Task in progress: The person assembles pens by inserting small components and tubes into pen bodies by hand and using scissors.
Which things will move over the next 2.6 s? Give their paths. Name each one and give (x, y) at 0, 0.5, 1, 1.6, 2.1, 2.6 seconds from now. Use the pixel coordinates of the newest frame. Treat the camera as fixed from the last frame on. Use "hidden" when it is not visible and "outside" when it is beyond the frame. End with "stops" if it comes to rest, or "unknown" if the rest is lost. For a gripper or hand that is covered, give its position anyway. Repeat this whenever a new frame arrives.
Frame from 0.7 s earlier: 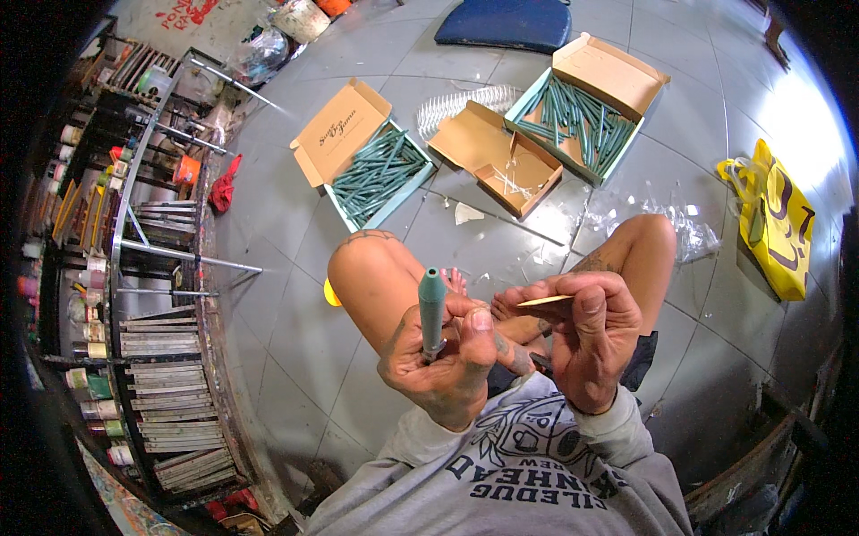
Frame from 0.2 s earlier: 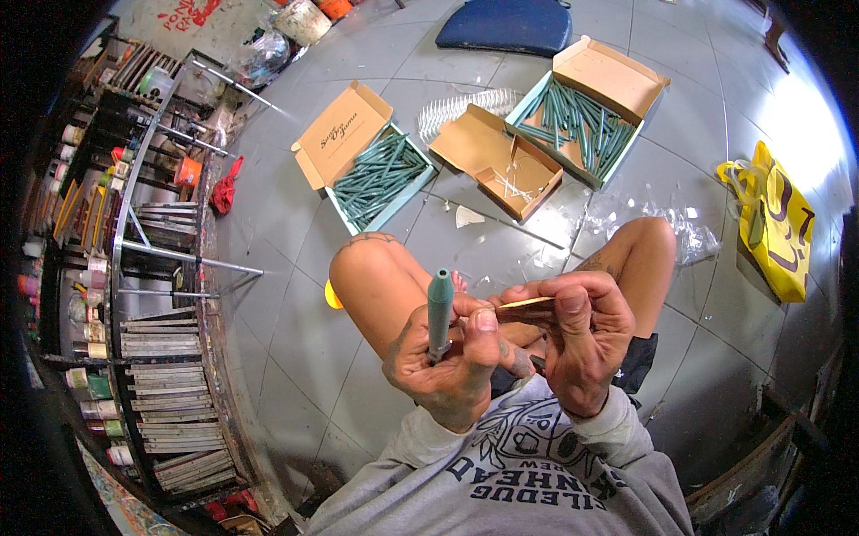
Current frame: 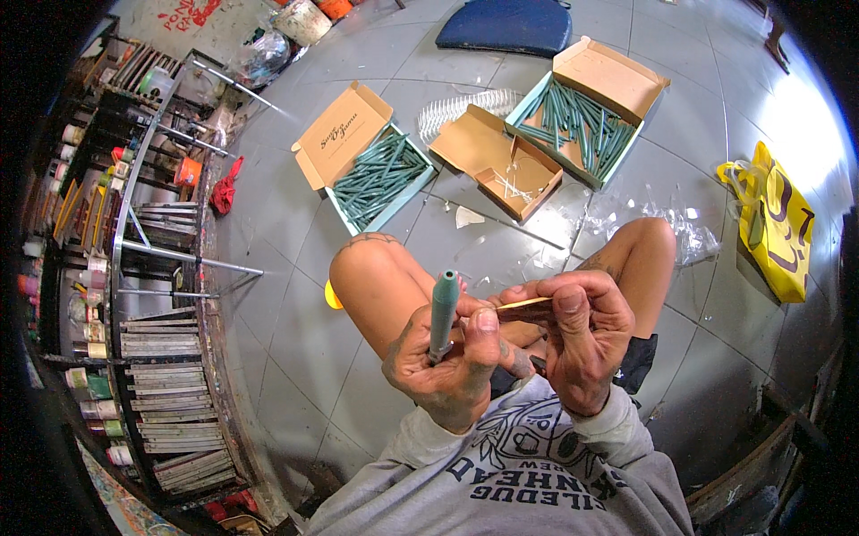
green pen body: (443, 315) (446, 320) (457, 329) (451, 333) (460, 340) (449, 338)

